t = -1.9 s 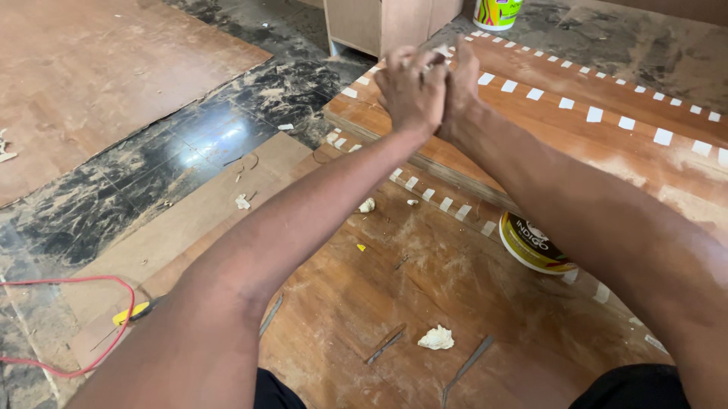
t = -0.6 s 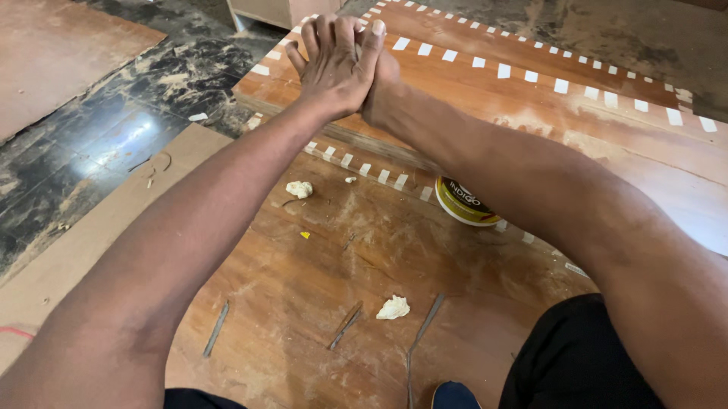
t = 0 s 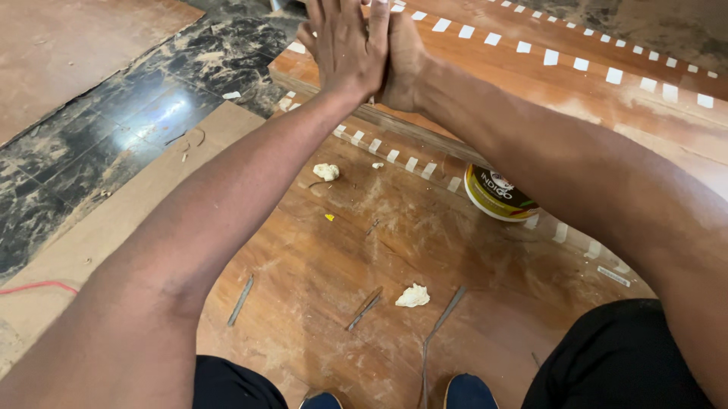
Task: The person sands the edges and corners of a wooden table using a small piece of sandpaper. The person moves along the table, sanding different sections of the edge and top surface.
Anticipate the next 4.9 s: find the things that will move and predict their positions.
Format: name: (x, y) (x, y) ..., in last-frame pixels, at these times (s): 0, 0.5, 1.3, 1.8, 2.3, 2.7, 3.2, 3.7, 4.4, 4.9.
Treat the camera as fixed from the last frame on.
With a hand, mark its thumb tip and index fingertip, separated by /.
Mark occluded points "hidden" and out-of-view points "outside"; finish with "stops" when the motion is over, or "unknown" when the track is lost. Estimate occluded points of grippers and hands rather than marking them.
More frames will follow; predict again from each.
small whitish piece of sandpaper: hidden hidden (343, 49) (302, 75) (271, 95) hidden hidden hidden (289, 149) (292, 152)
left hand: (383, 1)/outside (404, 5)/(386, 11) (355, 28)/(347, 40) (290, 64)/(283, 73) (269, 103)/(272, 94) (287, 137)/(271, 129) (275, 147)/(268, 132) (268, 158)/(274, 149) (273, 163)/(272, 152) (277, 163)/(280, 149)
right hand: (370, 6)/(330, 30) outside/(383, 18) outside/(337, 58) (416, 23)/(398, 57) (482, 49)/(477, 60) (480, 67)/(473, 73) (478, 71)/(468, 77) (481, 75)/(468, 80) (477, 79)/(467, 82) (473, 79)/(464, 81)

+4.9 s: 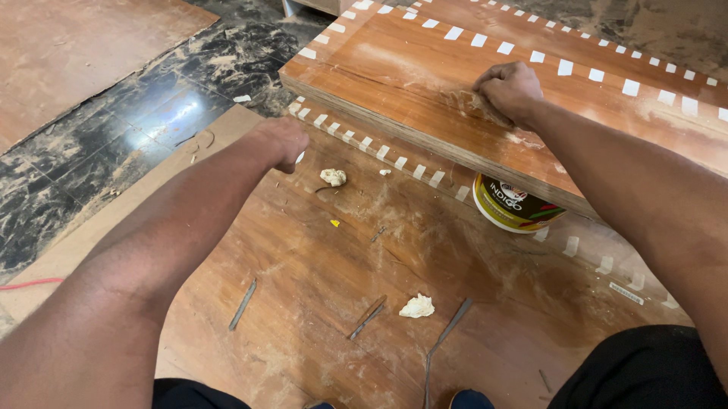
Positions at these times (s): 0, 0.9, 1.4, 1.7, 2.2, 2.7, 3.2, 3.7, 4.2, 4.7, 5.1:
small whitish piece of sandpaper: (300, 157) (314, 159) (316, 157) (317, 157) (319, 155) (315, 168) (317, 176) hidden hidden hidden hidden
left hand: (285, 167)/(289, 154) (307, 169)/(315, 148) (299, 168)/(320, 153) (301, 169)/(321, 153) (304, 163)/(323, 146) (306, 183)/(300, 169) (307, 185)/(305, 171) (318, 187)/(308, 170) (306, 174)/(313, 161) (301, 169)/(306, 166) (301, 165)/(301, 166)
right hand: (485, 87)/(477, 88) (487, 90)/(476, 91) (490, 91)/(477, 80) (487, 95)/(472, 93) (499, 79)/(495, 84) (499, 79)/(502, 77) (492, 66)/(491, 72) (481, 68)/(482, 75) (488, 79)/(482, 75) (487, 81)/(478, 81) (485, 81)/(477, 82)

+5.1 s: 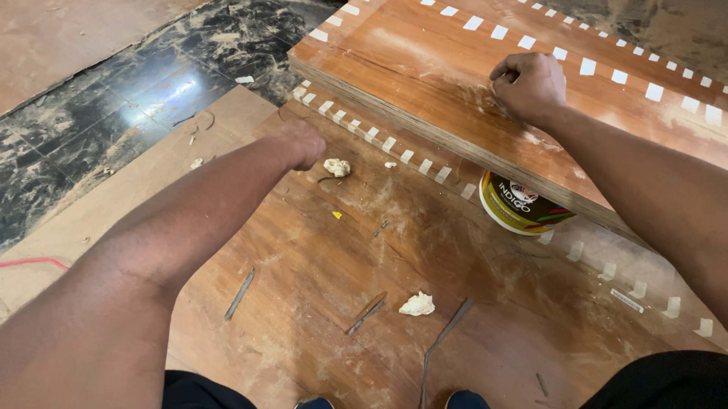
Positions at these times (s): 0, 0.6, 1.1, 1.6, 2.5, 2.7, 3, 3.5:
left hand: (306, 155)/(306, 155) (304, 157)/(307, 156) (306, 154)/(308, 153) (298, 169)/(301, 152) (313, 149)/(301, 149) (318, 171)/(296, 154) (319, 158)/(310, 151) (301, 159)/(309, 153)
right hand: (504, 77)/(495, 77) (503, 79)/(495, 76) (503, 81)/(496, 77) (503, 90)/(498, 87) (500, 93)/(499, 91) stops

